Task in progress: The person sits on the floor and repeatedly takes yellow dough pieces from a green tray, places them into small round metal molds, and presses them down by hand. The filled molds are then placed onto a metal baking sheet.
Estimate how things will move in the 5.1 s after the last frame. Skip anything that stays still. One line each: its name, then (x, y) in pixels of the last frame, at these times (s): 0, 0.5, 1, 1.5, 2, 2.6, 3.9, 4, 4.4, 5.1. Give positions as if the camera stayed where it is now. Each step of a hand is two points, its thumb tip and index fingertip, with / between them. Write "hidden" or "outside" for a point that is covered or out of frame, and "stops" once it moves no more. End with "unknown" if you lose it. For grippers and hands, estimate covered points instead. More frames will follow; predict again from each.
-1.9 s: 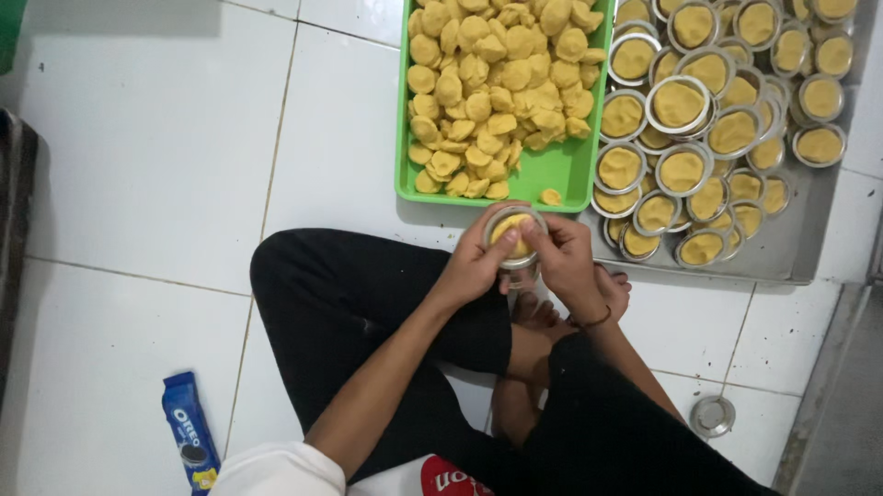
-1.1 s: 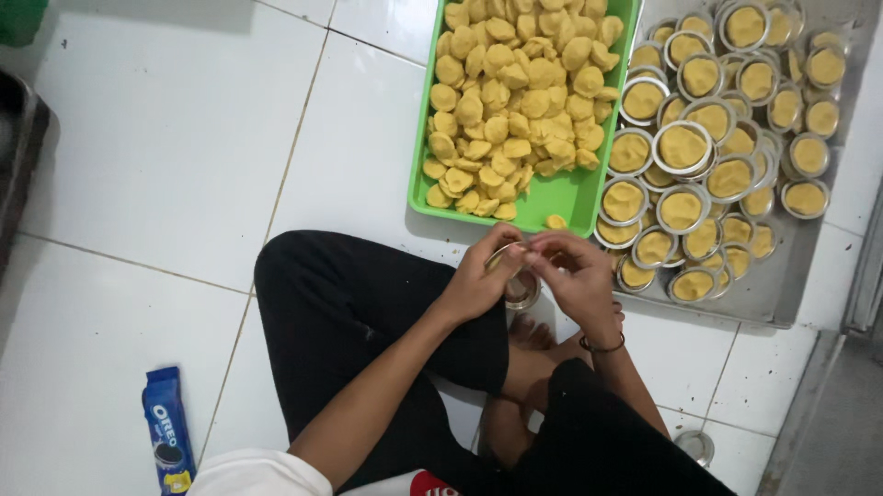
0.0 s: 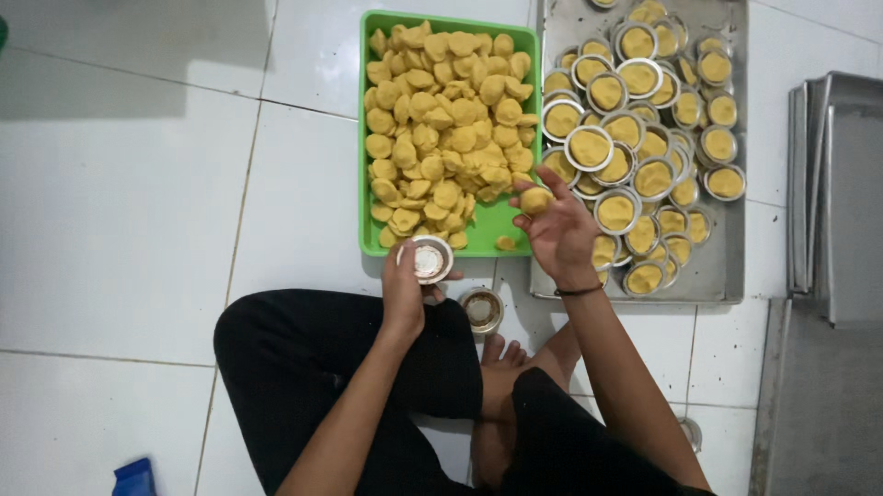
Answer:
small round metal mold: (426, 259) (449, 262) (431, 262) (440, 257) (456, 264) (470, 273) (635, 77) stops
yellow dough piece: (535, 200) (506, 233) hidden hidden hidden (470, 272) (635, 77) stops
small round metal mold: (479, 309) (479, 309) (479, 309) (479, 309) (479, 309) (479, 309) (482, 311) (483, 313) (484, 305) (473, 285)
left hand: (412, 245)/(422, 248) (432, 260)/(448, 250) (418, 261)/(413, 249) (430, 261)/(425, 246) (442, 262)/(444, 249) (465, 278)/(468, 248) (468, 338)/(487, 297) (467, 337)/(485, 302) (495, 317)/(479, 317) (457, 273)/(478, 277)
right hand: (556, 208)/(541, 179) (494, 251)/(507, 222) (500, 249)/(503, 247) (516, 269)/(499, 250) (513, 255)/(530, 288) (478, 271)/(475, 289) (464, 230)/(476, 214) (475, 226)/(477, 224) (587, 201)/(592, 246) (465, 307)/(460, 280)

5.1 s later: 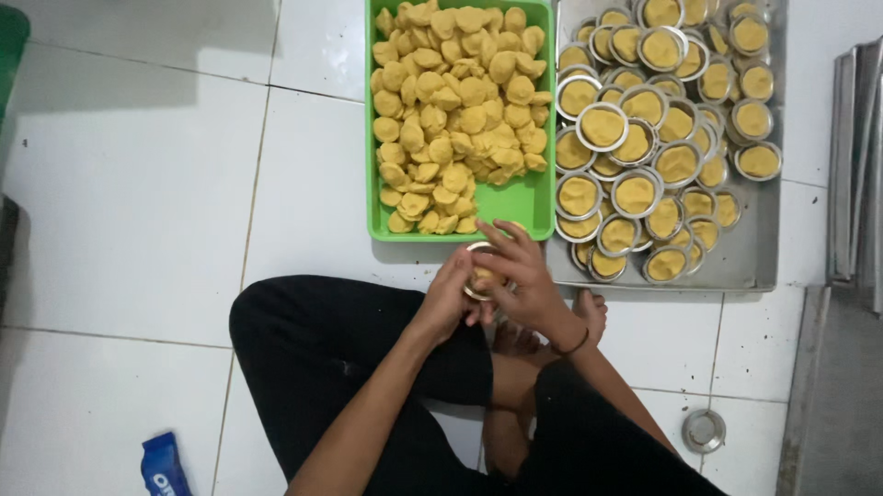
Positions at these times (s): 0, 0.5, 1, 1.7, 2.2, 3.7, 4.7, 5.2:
small round metal mold: (483, 270) (480, 271) (595, 174) (618, 99) stops
yellow dough piece: (481, 277) (482, 271) (596, 174) (618, 99) stops
small round metal mold: hidden hidden (491, 294) (497, 292) (493, 291) (477, 264) (490, 283) (485, 284)
yellow dough piece: hidden hidden hidden (549, 178) hidden (516, 247) (483, 283) (486, 284)
small yellow dough scrap: (516, 227) (516, 227) (516, 227) (516, 227) (514, 228) hidden (509, 253) (509, 253)
left hand: (468, 258)/(490, 262) (478, 266)/(492, 252) (502, 315)/(500, 266) (508, 300)/(494, 303) (500, 286)/(479, 298) (461, 260)/(471, 252) (502, 301)/(505, 263) (474, 277)/(482, 270)
right hand: (473, 291)/(469, 264) (487, 269)/(491, 287) (583, 211)/(581, 218) (534, 206)/(561, 175) (515, 237)/(521, 236) (507, 260)/(523, 230) (493, 271)/(516, 303) (497, 275)/(506, 277)

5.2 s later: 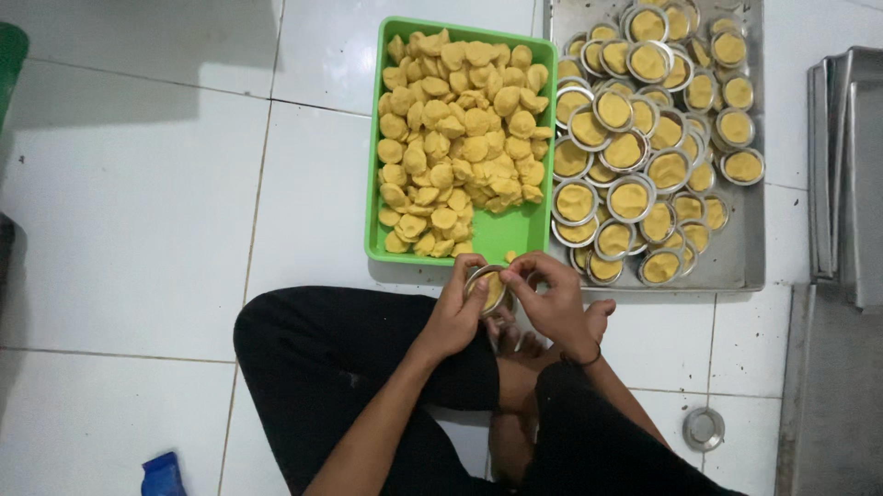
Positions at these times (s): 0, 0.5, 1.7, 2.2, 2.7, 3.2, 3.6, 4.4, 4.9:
small round metal mold: (490, 289) (624, 140) (632, 103) stops
yellow dough piece: (491, 289) (624, 140) (632, 103) stops
small round metal mold: hidden (458, 267) (467, 269) (482, 263) (479, 281) (529, 231) (688, 175) stops
yellow dough piece: hidden hidden hidden (482, 267) (480, 283) (529, 231) (688, 175) stops
small round metal mold: hidden (493, 306) (493, 306) (493, 306) (493, 306) (493, 306) (497, 306) (490, 282) (515, 302)
yellow dough piece: hidden hidden hidden hidden hidden hidden hidden (486, 278) (510, 297)
left hand: (479, 283)/(486, 276) (473, 261)/(466, 256) (464, 267)/(465, 259) (476, 272)/(473, 242) (472, 278)/(485, 262) (502, 294)/(488, 252) (487, 336)/(504, 291) (490, 288)/(493, 278) (517, 309)/(522, 288)
right hand: (502, 280)/(511, 282) (542, 237)/(551, 226) (539, 230)/(559, 259) (482, 275)/(476, 277) (484, 284)/(482, 295) (546, 257)/(545, 258) (465, 195)/(466, 159) (508, 291)/(529, 238) (526, 296)/(532, 320)

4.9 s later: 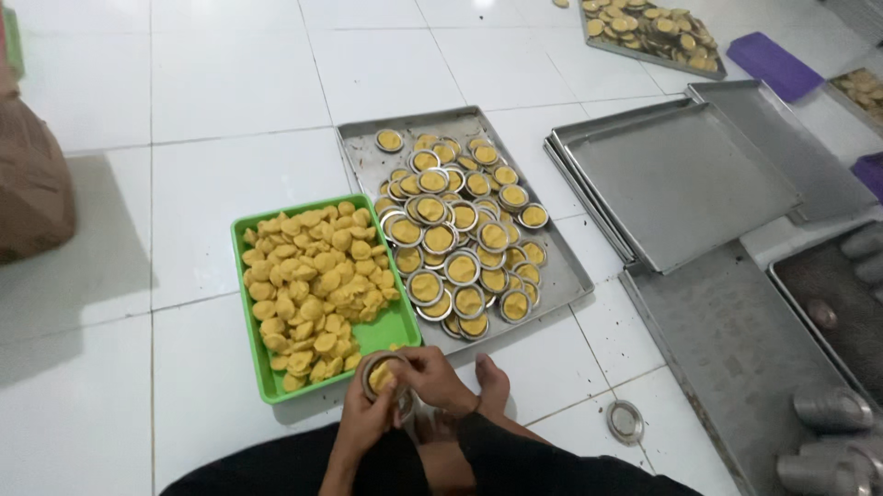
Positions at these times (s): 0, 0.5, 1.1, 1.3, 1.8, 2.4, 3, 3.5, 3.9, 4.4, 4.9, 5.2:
small round metal mold: (385, 376) (405, 372) hidden hidden hidden hidden hidden hidden hidden hidden hidden hidden
yellow dough piece: (384, 375) (405, 373) hidden hidden hidden hidden hidden hidden hidden hidden hidden hidden
small round metal mold: hidden hidden (413, 401) (420, 409) (445, 408) (452, 395) (373, 387) (369, 371) (370, 383) (405, 375) (438, 220) (458, 126)
yellow dough piece: hidden hidden hidden hidden (398, 292) (447, 274) (409, 321) (369, 370) (370, 383) (404, 375) (437, 220) (458, 126)
small round metal mold: hidden hidden hidden hidden hidden hidden (386, 402) (386, 402) (386, 402) (386, 402) (385, 397) (374, 389)
left hand: (395, 383)/(394, 365) (415, 376)/(414, 363) (393, 435)/(391, 399) (396, 420)/(393, 391) (402, 434)/(393, 382) (405, 396)/(399, 390) (341, 365)/(332, 383) (343, 361)/(343, 343) (353, 373)/(353, 357) (363, 363)/(358, 347) (397, 428)/(385, 381) (411, 432)/(395, 384)
right hand: (391, 367)/(407, 385) (414, 373)/(408, 375) (378, 354)/(372, 334) (372, 318)/(365, 307) (353, 298)/(358, 292) (392, 268)/(377, 275) (344, 345)/(378, 339) (336, 351)/(330, 317) (356, 355)/(369, 374) (367, 356)/(370, 369) (353, 310)/(347, 300) (355, 301)/(362, 285)

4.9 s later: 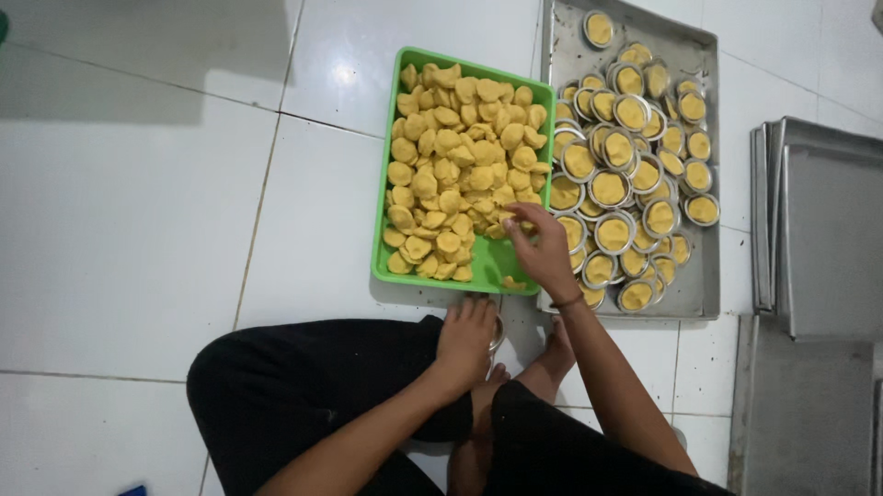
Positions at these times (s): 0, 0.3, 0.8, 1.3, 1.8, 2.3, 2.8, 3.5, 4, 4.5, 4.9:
small round metal mold: (594, 157) (691, 56) stops
yellow dough piece: (594, 157) (691, 56) stops
small round metal mold: (491, 331) (491, 321) (490, 304) (475, 289) (427, 253) (461, 272) (466, 282) (594, 84) (606, 31) stops
yellow dough piece: hidden hidden (519, 191) (550, 205) (506, 235) (451, 273) (464, 281) (593, 84) (606, 31) stops
small round metal mold: hidden hidden hidden (487, 330) (487, 330) (487, 330) (487, 330) (491, 331) (512, 333) (465, 265) (477, 262)
yellow dough piece: hidden hidden hidden hidden hidden hidden hidden hidden hidden (521, 188) (474, 259)
left hand: (487, 363)/(496, 313) (499, 373)/(507, 324) (498, 298)/(477, 311) (476, 282)/(458, 296) (422, 250)/(421, 273) (471, 272)/(476, 254) (477, 282)/(490, 276) (479, 363)/(493, 323) (514, 346)/(502, 339) (456, 261)/(459, 256) (481, 271)/(483, 247)
right hand: (505, 230)/(505, 216) (495, 213)/(509, 199) (519, 194)/(524, 201) (559, 199)/(548, 199) (574, 224)/(577, 259) (483, 295)/(481, 267) (490, 291)/(476, 281) (492, 258)/(497, 230) (534, 198)/(538, 185) (518, 206)/(525, 190) (486, 257)/(476, 261)

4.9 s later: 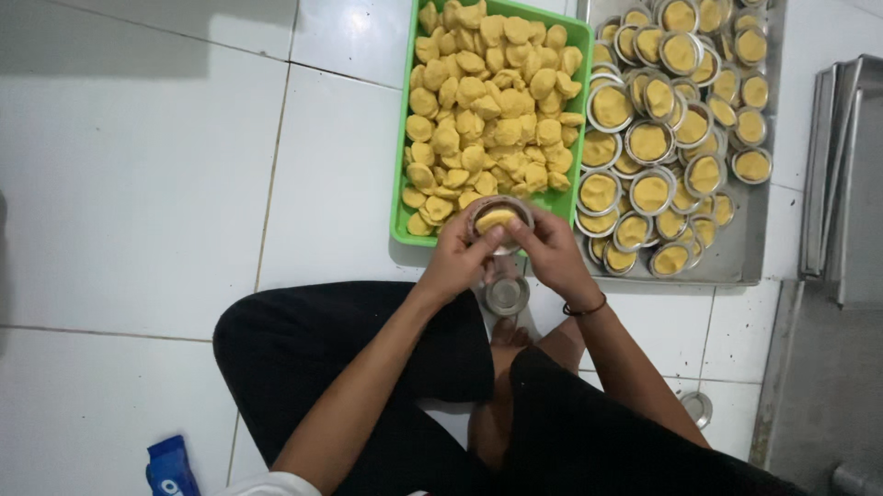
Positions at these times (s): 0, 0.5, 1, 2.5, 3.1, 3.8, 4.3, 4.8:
small round metal mold: (499, 225) (485, 216) (478, 228) (504, 246) (505, 244) hidden hidden hidden
yellow dough piece: (497, 220) (485, 215) (479, 227) (505, 246) (506, 244) hidden hidden hidden
small round metal mold: (505, 293) (505, 293) (505, 293) (505, 293) (505, 293) (513, 289) (520, 285) (480, 234)
yellow dough piece: hidden hidden hidden hidden hidden hidden (591, 171) (534, 207)
left hand: (504, 234)/(507, 207) (490, 219)/(488, 197) (487, 233)/(484, 223) (515, 246)/(521, 231) (515, 253)/(519, 230) (491, 310)/(522, 287) (531, 285)/(505, 286) (469, 226)/(476, 235)
right hand: (510, 219)/(499, 224) (549, 258)/(548, 247) (525, 253)/(533, 269) (516, 251)/(510, 262) (521, 246)/(514, 257) (506, 152)/(502, 128) (618, 147)/(589, 165) (525, 229)/(539, 193)

